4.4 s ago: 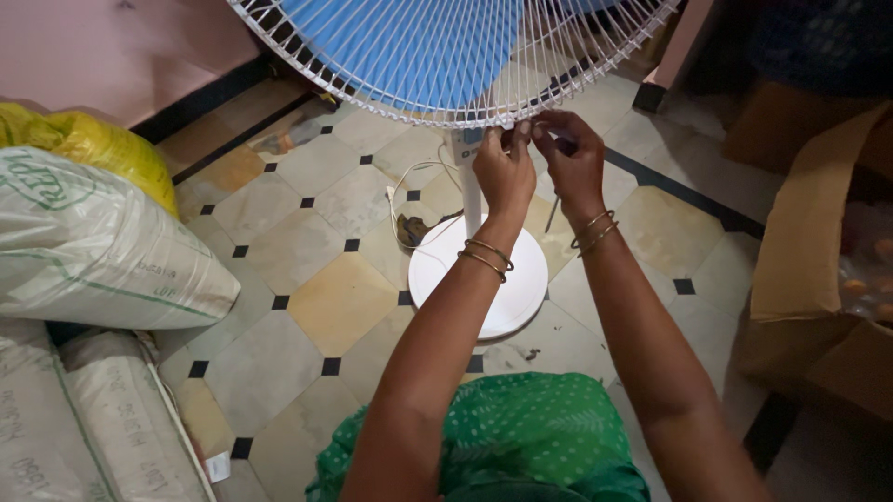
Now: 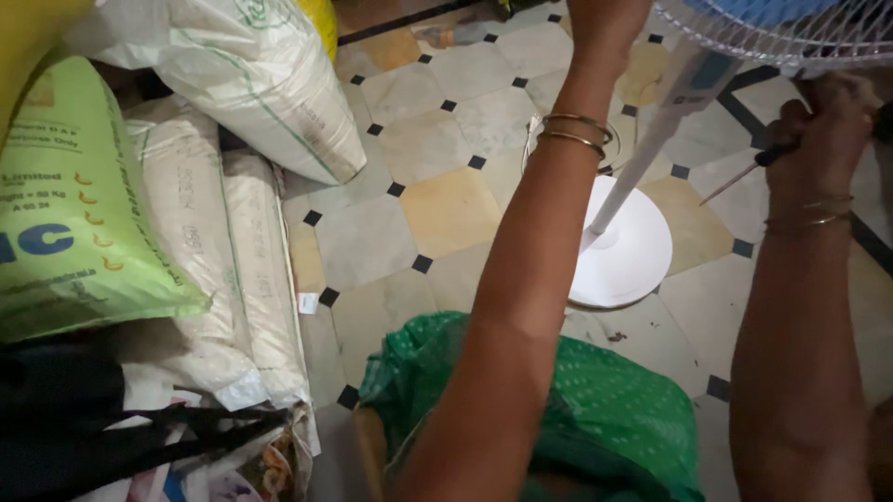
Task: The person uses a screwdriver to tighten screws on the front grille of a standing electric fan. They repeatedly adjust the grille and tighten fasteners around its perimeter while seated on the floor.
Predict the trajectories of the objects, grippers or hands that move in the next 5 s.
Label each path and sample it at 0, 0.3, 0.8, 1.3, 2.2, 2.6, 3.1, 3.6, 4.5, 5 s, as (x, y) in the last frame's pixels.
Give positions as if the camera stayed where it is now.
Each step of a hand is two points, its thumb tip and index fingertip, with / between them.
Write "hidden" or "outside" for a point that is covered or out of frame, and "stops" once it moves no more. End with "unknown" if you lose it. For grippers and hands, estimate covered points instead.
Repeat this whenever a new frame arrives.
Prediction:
black-handled screwdriver: (760, 159) (759, 165) (757, 166) (749, 169) (774, 172) (768, 172) hidden hidden (765, 161) (755, 173)
white standing fan with blue blades: (754, 31) (761, 20) outside outside (738, 18) (740, 16) (740, 17) (735, 18) (664, 156) (636, 157)
left hand: outside outside outside outside (773, 88)/(763, 97) (782, 84)/(767, 91) (782, 81)/(747, 77) (773, 80)/(744, 76) (770, 86)/(742, 67) unknown
right hand: (822, 88)/(822, 86) (816, 81)/(819, 82) (812, 83)/(813, 81) (794, 92)/(795, 91) (802, 88)/(799, 88) (800, 86)/(796, 91) (800, 85)/(794, 86) (797, 85)/(788, 87) (787, 95)/(781, 123) (767, 135)/(769, 144)

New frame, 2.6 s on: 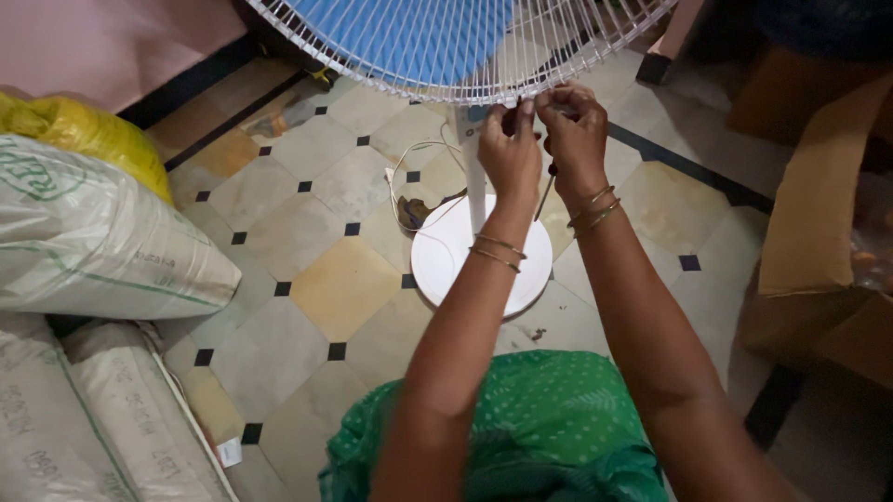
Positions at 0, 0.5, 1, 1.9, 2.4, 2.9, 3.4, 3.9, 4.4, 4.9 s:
black-handled screwdriver: (553, 170) hidden hidden (553, 159) (558, 165) (561, 175) (565, 187) (576, 152) (612, 122) (594, 113)
white standing fan with blue blades: (472, 59) (470, 61) (464, 64) (474, 184) (464, 185) (464, 170) (466, 149) (469, 79) (469, 72) (469, 69)
left hand: (528, 100)/(524, 107) (525, 100)/(501, 103) (517, 101)/(498, 103) (517, 107)/(491, 97) unknown
right hand: (539, 99)/(541, 102) (539, 98)/(538, 98) (534, 101)/(530, 103) (542, 104)/(549, 125) (552, 133)/(556, 140) unknown

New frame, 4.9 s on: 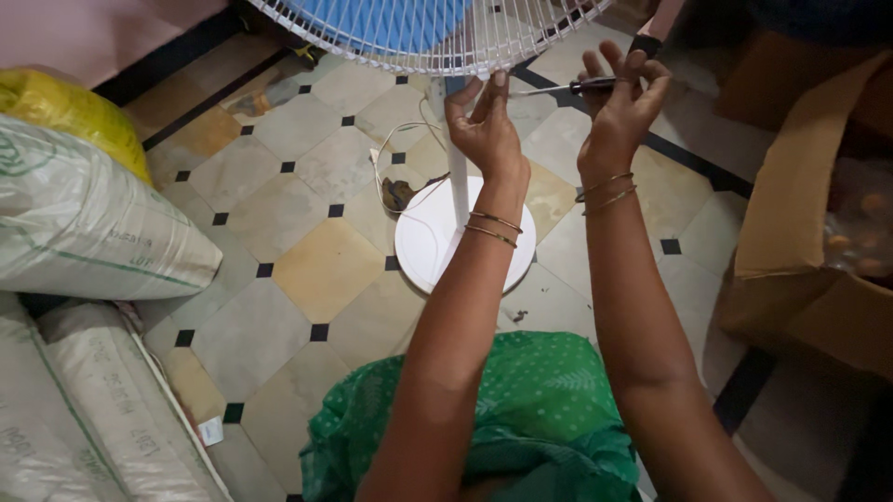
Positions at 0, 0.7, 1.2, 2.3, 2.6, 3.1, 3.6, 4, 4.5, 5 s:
black-handled screwdriver: (576, 88) (575, 75) (579, 71) (549, 162) (629, 122) (591, 98) (582, 94) (567, 102) (575, 88) (561, 93)
white standing fan with blue blades: (449, 42) (448, 37) (446, 31) (457, 9) (451, 7) (451, 11) (449, 16) stops
right hand: (636, 57)/(636, 60) (620, 57)/(628, 54) (594, 64)/(618, 52) (549, 69)/(554, 70) (662, 96)/(669, 90) (651, 92)/(652, 82) (629, 98)/(644, 95) (612, 95)/(621, 104) (632, 82)/(642, 91) (600, 68)/(607, 77)

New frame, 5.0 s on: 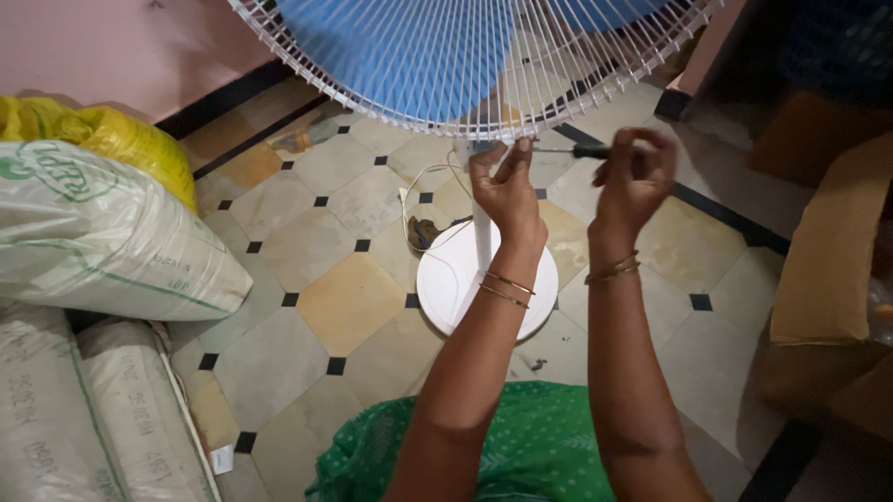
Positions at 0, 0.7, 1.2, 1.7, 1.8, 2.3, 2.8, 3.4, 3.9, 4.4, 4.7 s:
black-handled screwdriver: (583, 152) (632, 165) (596, 160) (602, 165) (613, 163) (659, 167) (584, 151) hidden hidden (593, 148) (579, 139)
white standing fan with blue blades: (477, 81) (481, 75) (482, 76) (479, 76) (477, 72) (456, 41) (500, 54) (477, 85) (498, 116) (507, 99) (487, 88)
left hand: (525, 146)/(505, 148) (526, 144)/(506, 147) (525, 145)/(506, 147) (523, 147)/(504, 149) (521, 148)/(502, 150) (511, 154)/(493, 157) (529, 145)/(506, 152) (549, 140)/(533, 144) (544, 176)/(544, 173) (545, 138)/(537, 140) (531, 132)/(520, 143)
right hand: (622, 131)/(629, 138) (667, 168)/(660, 166) (634, 159)/(626, 159) (643, 165)/(633, 166) (647, 169)/(640, 168) (688, 143)/(665, 144) (560, 130)/(565, 131) (557, 194)/(562, 200) (566, 183)/(576, 172) (573, 137)/(580, 127) (538, 138)/(549, 136)

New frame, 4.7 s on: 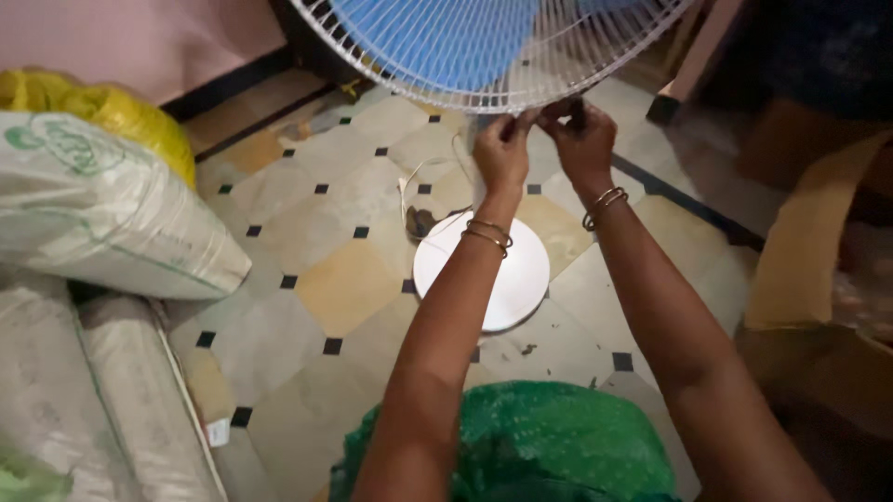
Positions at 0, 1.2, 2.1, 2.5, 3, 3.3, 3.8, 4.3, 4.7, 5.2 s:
black-handled screwdriver: (578, 117) (562, 117) (573, 123) (565, 128) (566, 114) (568, 104) (555, 98) (557, 100) (554, 83) (556, 76)
white standing fan with blue blades: (495, 67) (492, 52) (507, 39) (511, 10) outside outside outside outside outside (485, 20)
left hand: (534, 111)/(522, 122) (527, 110)/(522, 112) (531, 109)/(516, 113) outside outside outside outside outside (454, 39)/(356, 29) (497, 104)/(485, 76)
right hand: (540, 115)/(550, 113) (541, 109)/(542, 114) (543, 111)/(549, 111) (543, 105)/(551, 109) (545, 102)/(551, 99) (545, 99)/(554, 99) (527, 86)/(520, 69) (534, 91)/(543, 99) (532, 72)/(541, 80) (533, 64)/(543, 65)

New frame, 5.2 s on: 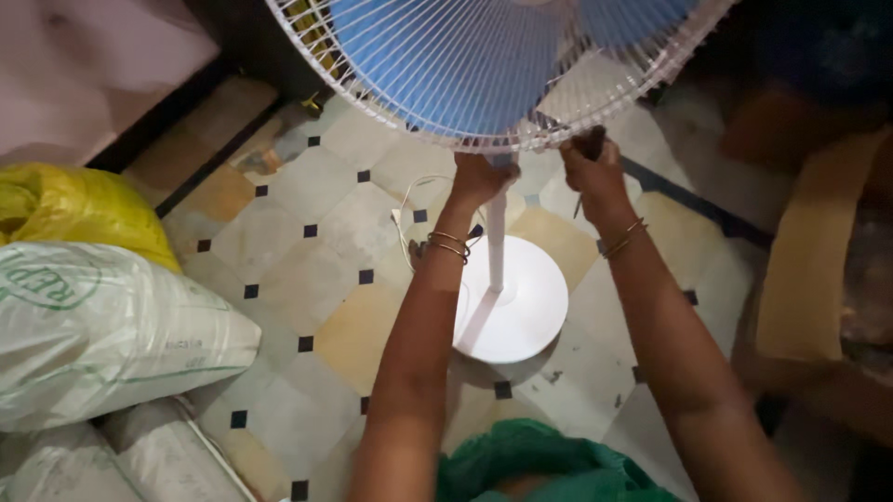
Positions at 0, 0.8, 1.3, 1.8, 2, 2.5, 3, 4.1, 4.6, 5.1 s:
black-handled screwdriver: (589, 156) (581, 141) (588, 143) (596, 151) (600, 154) (621, 161) (626, 213) (614, 244) (623, 245) (615, 249)
white standing fan with blue blades: (502, 91) (486, 78) (489, 77) (499, 86) (495, 87) (501, 99) (502, 118) (504, 150) (520, 151) (513, 151)
left hand: (517, 167)/(499, 135) (525, 141)/(526, 147) (533, 137)/(539, 140) (541, 154)/(547, 153) (532, 161)/(546, 155) (543, 176)/(562, 166) (557, 202)/(579, 193) (576, 218)/(562, 206) (563, 231)/(566, 226) (559, 234)/(561, 230)
right hand: (563, 143)/(574, 144) (555, 134)/(562, 134) (557, 136)/(560, 140) (564, 146)/(572, 147) (567, 152)/(576, 151) (580, 165)/(593, 162) (595, 188)/(603, 185) (601, 216)/(598, 209) (602, 217)/(611, 220) (599, 215)/(609, 217)

